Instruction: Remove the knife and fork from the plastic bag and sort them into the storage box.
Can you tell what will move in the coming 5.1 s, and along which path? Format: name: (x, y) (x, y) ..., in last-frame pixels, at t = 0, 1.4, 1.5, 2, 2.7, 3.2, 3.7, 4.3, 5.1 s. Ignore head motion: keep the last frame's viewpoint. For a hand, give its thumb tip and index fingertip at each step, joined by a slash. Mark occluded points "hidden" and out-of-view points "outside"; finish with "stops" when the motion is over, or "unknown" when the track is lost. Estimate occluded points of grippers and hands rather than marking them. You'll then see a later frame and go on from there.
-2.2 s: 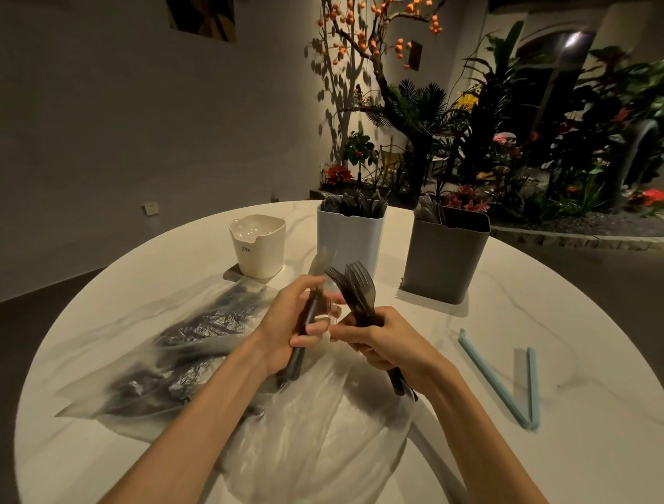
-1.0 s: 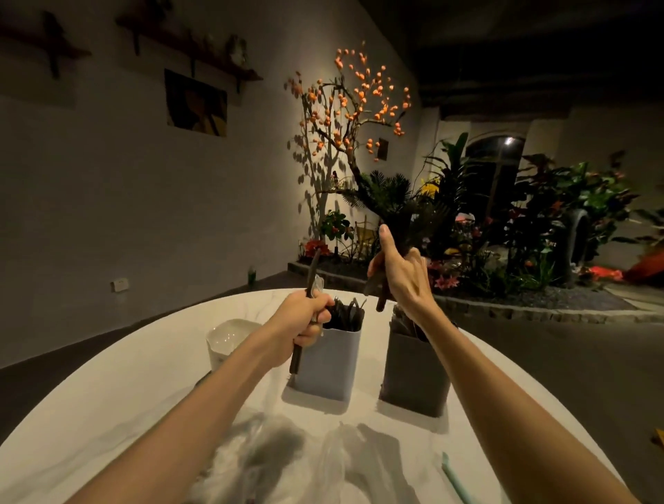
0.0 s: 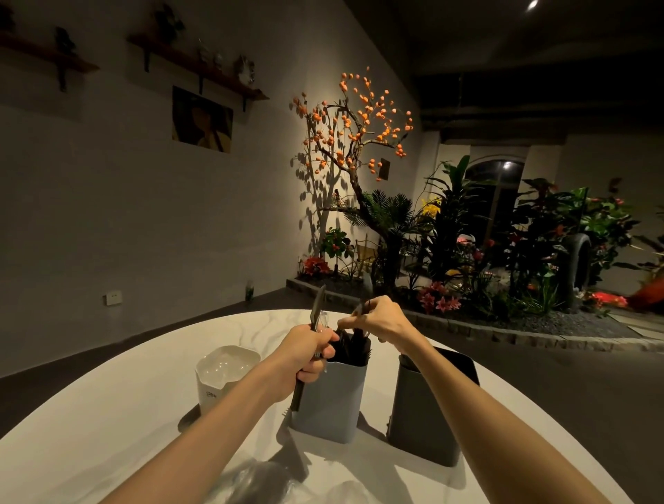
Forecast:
translucent plastic bag: (275, 486) (275, 486) (275, 486) (275, 486) (275, 486) (275, 486) (275, 486) (275, 486) outside
dark plastic knife: (308, 348) (321, 339) (344, 317) (459, 310) hidden hidden hidden hidden hidden
small clear plastic spoons: (322, 328) (331, 342) (338, 351) (369, 358) (366, 355) (259, 361) (226, 338) (224, 362) hidden
left hand: (327, 331)/(336, 341) (340, 346)/(344, 352) (351, 352)/(352, 364) (379, 346)/(384, 358) (373, 361)/(381, 377) (264, 379)/(272, 375) (187, 370)/(191, 352) (189, 376)/(190, 359) outside
right hand: (339, 319)/(353, 324) (333, 295)/(325, 305) (360, 275)/(351, 280) (459, 288)/(453, 284) (379, 325)/(380, 319) (264, 343)/(255, 339) (222, 323)/(225, 317) (227, 345)/(222, 337) (304, 470)/(304, 477)

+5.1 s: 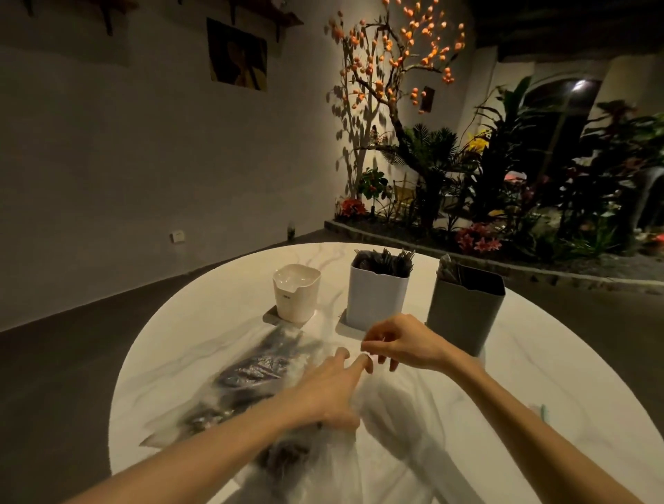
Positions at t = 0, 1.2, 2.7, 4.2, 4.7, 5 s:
translucent plastic bag: (290, 410) (287, 375) (309, 403) (321, 424) stops
small bunch of dark plastic forks: hidden (265, 382) (395, 374) (380, 381) (386, 373) (386, 373)
bunch of dark plastic knives: hidden (262, 379) (377, 364) (373, 371) (360, 371) (360, 372)
left hand: (362, 425)/(372, 367) (229, 381)/(236, 295) (309, 331)/(327, 334) (399, 376)/(396, 385) (388, 358)/(399, 356) (391, 363)/(401, 363)
right hand: (363, 341)/(363, 347) (250, 378)/(270, 375) (383, 376)/(365, 370) (390, 341)/(385, 334) (398, 338)/(388, 334) (396, 339)/(384, 338)

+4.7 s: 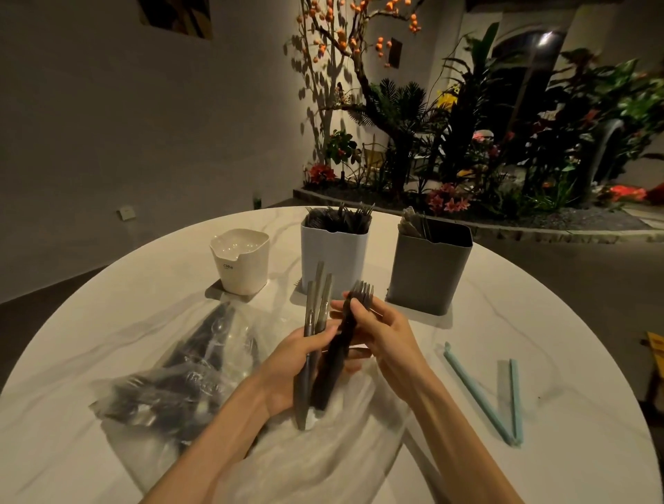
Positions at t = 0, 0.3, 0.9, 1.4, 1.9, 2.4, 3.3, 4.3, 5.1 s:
small bunch of dark plastic forks: (341, 343) (340, 343) (355, 338) (382, 335) (409, 332) (389, 336) (363, 355) (390, 299) (377, 178)
bunch of dark plastic knives: (310, 343) (311, 345) (311, 343) (319, 362) (328, 325) (336, 344) (302, 286) (317, 288) (302, 213)
left hand: (341, 326)/(356, 322) (346, 331)/(358, 329) (341, 329)/(358, 329) (350, 368)/(360, 373) (323, 328)/(344, 310) (336, 347)/(358, 340) (317, 257)/(331, 288) (348, 278)/(341, 318) (323, 209)/(331, 232)
right hand: (353, 302)/(342, 298) (350, 304)/(338, 304) (357, 303)/(342, 299) (350, 298)/(360, 316) (390, 288)/(383, 300) (358, 304)/(364, 314) (354, 299)/(341, 309) (358, 283)/(372, 321) (365, 153)/(363, 180)

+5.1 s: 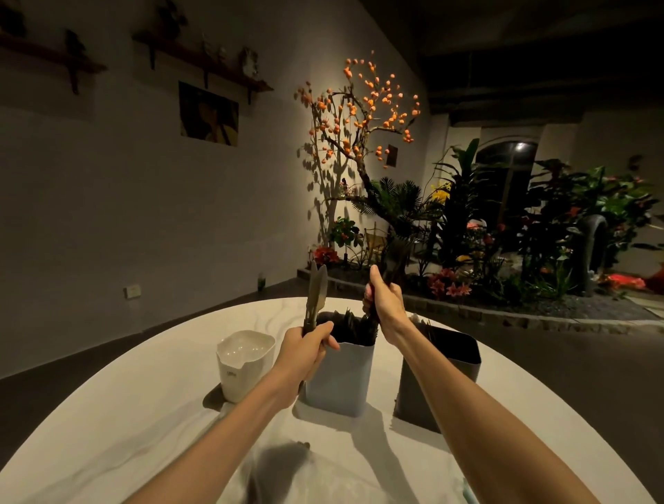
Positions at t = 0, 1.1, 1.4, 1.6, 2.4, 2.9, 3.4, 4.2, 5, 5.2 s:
translucent plastic bag: (280, 473) (280, 473) (280, 473) (280, 473) (280, 473) (280, 473) (280, 473) outside outside outside
small bunch of dark plastic forks: (382, 291) (353, 332) hidden hidden hidden hidden hidden hidden hidden hidden
bunch of dark plastic knives: (310, 327) (310, 341) (324, 343) (368, 332) (425, 338) hidden hidden hidden hidden hidden
left hand: (331, 323)/(338, 347) (330, 340)/(336, 364) (346, 352)/(335, 369) (403, 362)/(391, 374) (411, 364)/(416, 348) (410, 469)/(388, 449) outside outside/(131, 437) (129, 459)/(170, 405) (138, 458)/(172, 405)
right hand: (370, 268)/(368, 293) (336, 305)/(346, 309) (347, 262)/(330, 272) (364, 243)/(365, 286) (429, 301)/(419, 307) (401, 345)/(391, 347) outside outside/(211, 484) (150, 501)/(211, 453) (168, 495)/(197, 460)

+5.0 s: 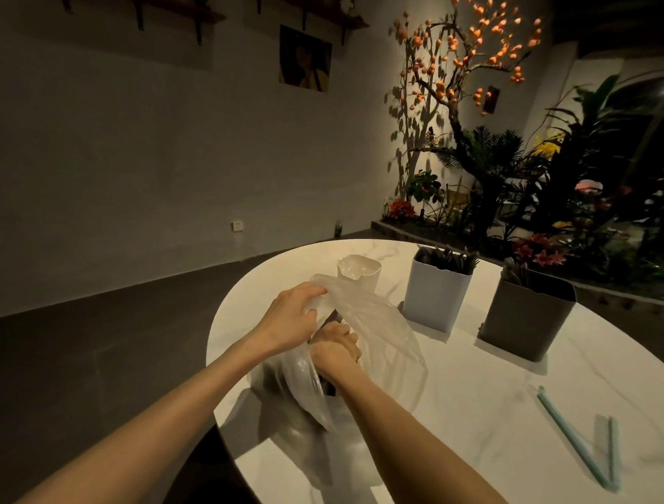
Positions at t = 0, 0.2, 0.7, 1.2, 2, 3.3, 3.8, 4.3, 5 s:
translucent plastic bag: (337, 353) (340, 353) (342, 361) (344, 369) (386, 382) (407, 412) stops
few dark plastic forks and a knife: (330, 343) (326, 337) (348, 359) (386, 361) (523, 373) (423, 343) (405, 320) (433, 357) (423, 358)
dark plastic knife: hidden hidden hidden hidden (602, 421) (496, 392) (528, 373) (477, 370) (494, 382)
small clear plastic spoon: hidden hidden hidden hidden hidden hidden hidden (455, 335) (471, 343)
left hand: (308, 311)/(326, 287) (313, 311)/(327, 287) (328, 307)/(338, 281) (353, 298)/(365, 285) (409, 315)/(413, 319) (403, 337)/(420, 329) (425, 320)/(433, 327) (465, 376)/(464, 368) (458, 362)/(454, 371)
right hand: (308, 345)/(340, 329) (319, 343)/(332, 330) (333, 340)/(332, 336) (367, 347)/(360, 345) (522, 383)/(501, 377) (451, 350)/(437, 360) (488, 322)/(469, 327) (463, 326)/(450, 329) (487, 331)/(457, 335)

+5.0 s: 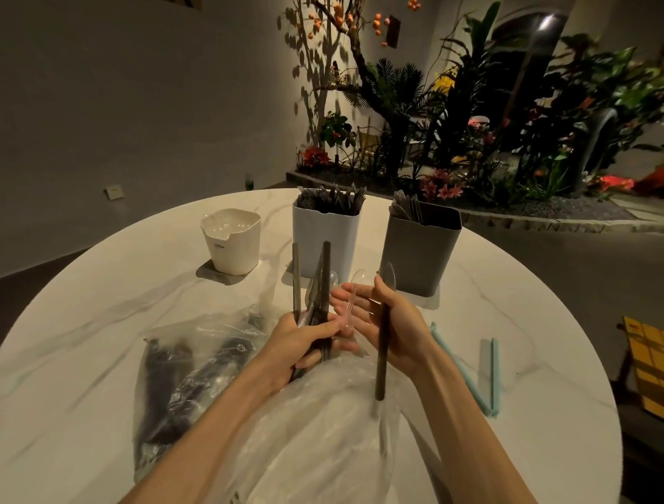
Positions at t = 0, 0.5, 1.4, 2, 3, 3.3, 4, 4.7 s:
few dark plastic forks and a knife: (306, 322) (302, 326) (301, 336) (293, 331) (277, 304) (253, 289) (287, 292) (272, 296)
dark plastic knife: (384, 333) (399, 328) (382, 297) (398, 296) (385, 310) (380, 308) (385, 273) (427, 233)
dark plastic knife: (325, 296) (330, 295) (347, 306) (366, 297) (349, 288) (315, 285) (365, 284) (359, 181)
dark plastic knife: (319, 296) (316, 287) (328, 286) (353, 290) (333, 278) (304, 278) (324, 343) (304, 345)
small clear plastic spoon: (354, 296) hidden hidden hidden (334, 316) stops
left hand: (344, 320)/(343, 328) (340, 316)/(342, 323) (331, 319)/(345, 343) (314, 299)/(344, 313) (310, 282)/(315, 279) (279, 260)/(285, 265) (326, 280)/(324, 293) (307, 282)/(309, 284)
right hand: (374, 277)/(343, 288) (388, 272)/(363, 294) (341, 251)/(342, 266) (379, 249)/(372, 270) (371, 263)/(365, 272) (338, 282)/(339, 288) (376, 227)/(352, 258) (422, 164)/(406, 184)

